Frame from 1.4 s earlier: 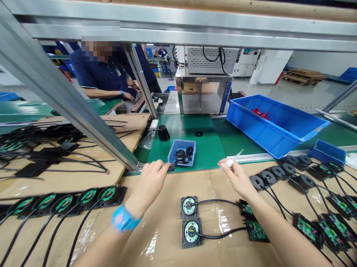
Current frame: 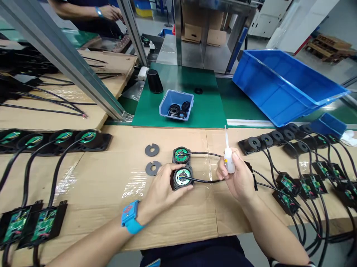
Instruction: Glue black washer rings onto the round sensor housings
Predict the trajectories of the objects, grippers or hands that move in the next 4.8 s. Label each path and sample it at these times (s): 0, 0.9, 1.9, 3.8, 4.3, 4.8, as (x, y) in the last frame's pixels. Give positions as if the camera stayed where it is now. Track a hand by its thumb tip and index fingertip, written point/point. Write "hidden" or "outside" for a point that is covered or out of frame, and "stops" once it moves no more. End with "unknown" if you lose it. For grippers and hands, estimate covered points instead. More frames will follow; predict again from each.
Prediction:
small white glue bottle: (229, 159) (230, 158) (220, 176) (221, 175) (221, 173) (217, 165)
round black sensor housing with cabled circuit box: (182, 178) (189, 187) (185, 192) (184, 192) (184, 193) (194, 191)
left hand: (191, 185)/(183, 167) (196, 191)/(193, 186) (190, 195)/(183, 197) (190, 197)/(182, 193) (191, 200)/(181, 189) (194, 202)/(183, 189)
right hand: (233, 153)/(227, 158) (240, 154)/(232, 157) (215, 185)/(216, 177) (216, 183)/(217, 173) (219, 180)/(219, 171) (210, 167)/(212, 170)

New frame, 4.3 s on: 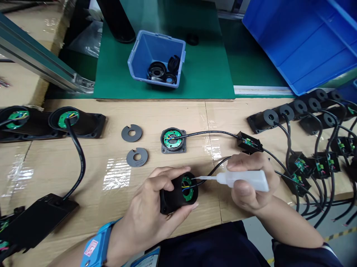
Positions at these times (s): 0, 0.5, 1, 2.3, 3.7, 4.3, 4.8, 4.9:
small white glue bottle: (243, 179) (231, 164) (228, 165) (231, 149) (238, 150) (206, 136) (208, 134) (209, 134)
round black sensor housing with cabled circuit box: (180, 192) (192, 187) (193, 188) (191, 185) stops
round black sensor housing with cabled circuit box: (173, 140) (173, 140) (173, 140) (169, 163) (170, 162) (176, 155) stops
left hand: (190, 198)/(173, 191) (193, 201)/(177, 188) (194, 203)/(178, 188) (173, 164)/(174, 146) (180, 168)/(175, 146) (182, 166)/(174, 140) stops
right hand: (234, 184)/(233, 168) (219, 163)/(220, 165) (214, 165)/(218, 167) (221, 150)/(222, 143) (230, 154)/(226, 143) (190, 138)/(197, 137) (192, 136)/(199, 136) (192, 136)/(199, 136)

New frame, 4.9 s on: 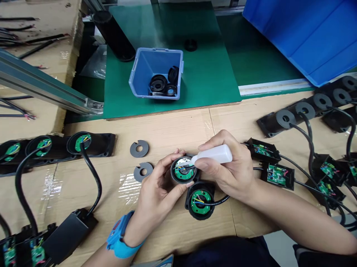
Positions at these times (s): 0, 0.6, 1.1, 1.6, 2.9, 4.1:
small white glue bottle: (213, 156) (243, 105) (206, 77) stops
round black sensor housing with cabled circuit box: (184, 171) (186, 163) stops
black slotted washer ring: (143, 171) (143, 171) (146, 169) (180, 204) (208, 211) (203, 202)
left hand: (190, 181)/(180, 155) (150, 173)/(144, 153) (143, 174)/(145, 173) (189, 226)/(172, 219) (207, 233)/(218, 201) (202, 222)/(213, 197)
right hand: (194, 163)/(203, 157) (240, 98)/(237, 95) (195, 80)/(210, 68) (230, 200)/(225, 187) (228, 204)/(234, 202) (214, 227)/(216, 218)

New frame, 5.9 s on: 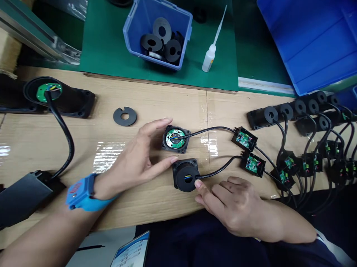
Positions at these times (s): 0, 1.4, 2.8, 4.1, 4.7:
round black sensor housing with cabled circuit box: (176, 139) (181, 152) (182, 149) (181, 150) (183, 152)
black slotted washer ring: (125, 116) (125, 116) (183, 148) (183, 151) (186, 155)
left hand: (176, 157)/(172, 122) (180, 162)/(185, 152) (182, 159)/(190, 139) (179, 152)/(193, 142) (178, 151)/(198, 138)
right hand: (199, 197)/(198, 184) (197, 199)/(198, 187) (199, 196)/(206, 190) (195, 162)/(190, 154) (202, 163)/(189, 153)

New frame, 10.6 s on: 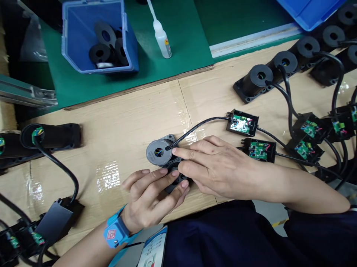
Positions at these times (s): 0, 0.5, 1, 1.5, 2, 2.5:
round black sensor housing with cabled circuit box: (175, 177) (174, 177) (177, 206) (168, 184) (166, 178) (171, 155)
round black sensor housing with cabled circuit box: (161, 151) (161, 149) (161, 149) (161, 149) (163, 148) (179, 128)
black slotted washer ring: (174, 177) (173, 177) (173, 186) (166, 186) (165, 180) (169, 153)
black slotted washer ring: (159, 152) (158, 150) (158, 150) (158, 150) (160, 148) (176, 125)
left hand: (180, 180)/(182, 188) (181, 180)/(184, 185) (169, 209)/(167, 193) (177, 188)/(172, 186) (179, 180)/(145, 141) (176, 161)/(166, 113)
right hand: (194, 172)/(181, 169) (198, 164)/(195, 173) (189, 191)/(193, 187) (191, 180)/(196, 174) (255, 170)/(256, 127) (252, 173)/(260, 154)

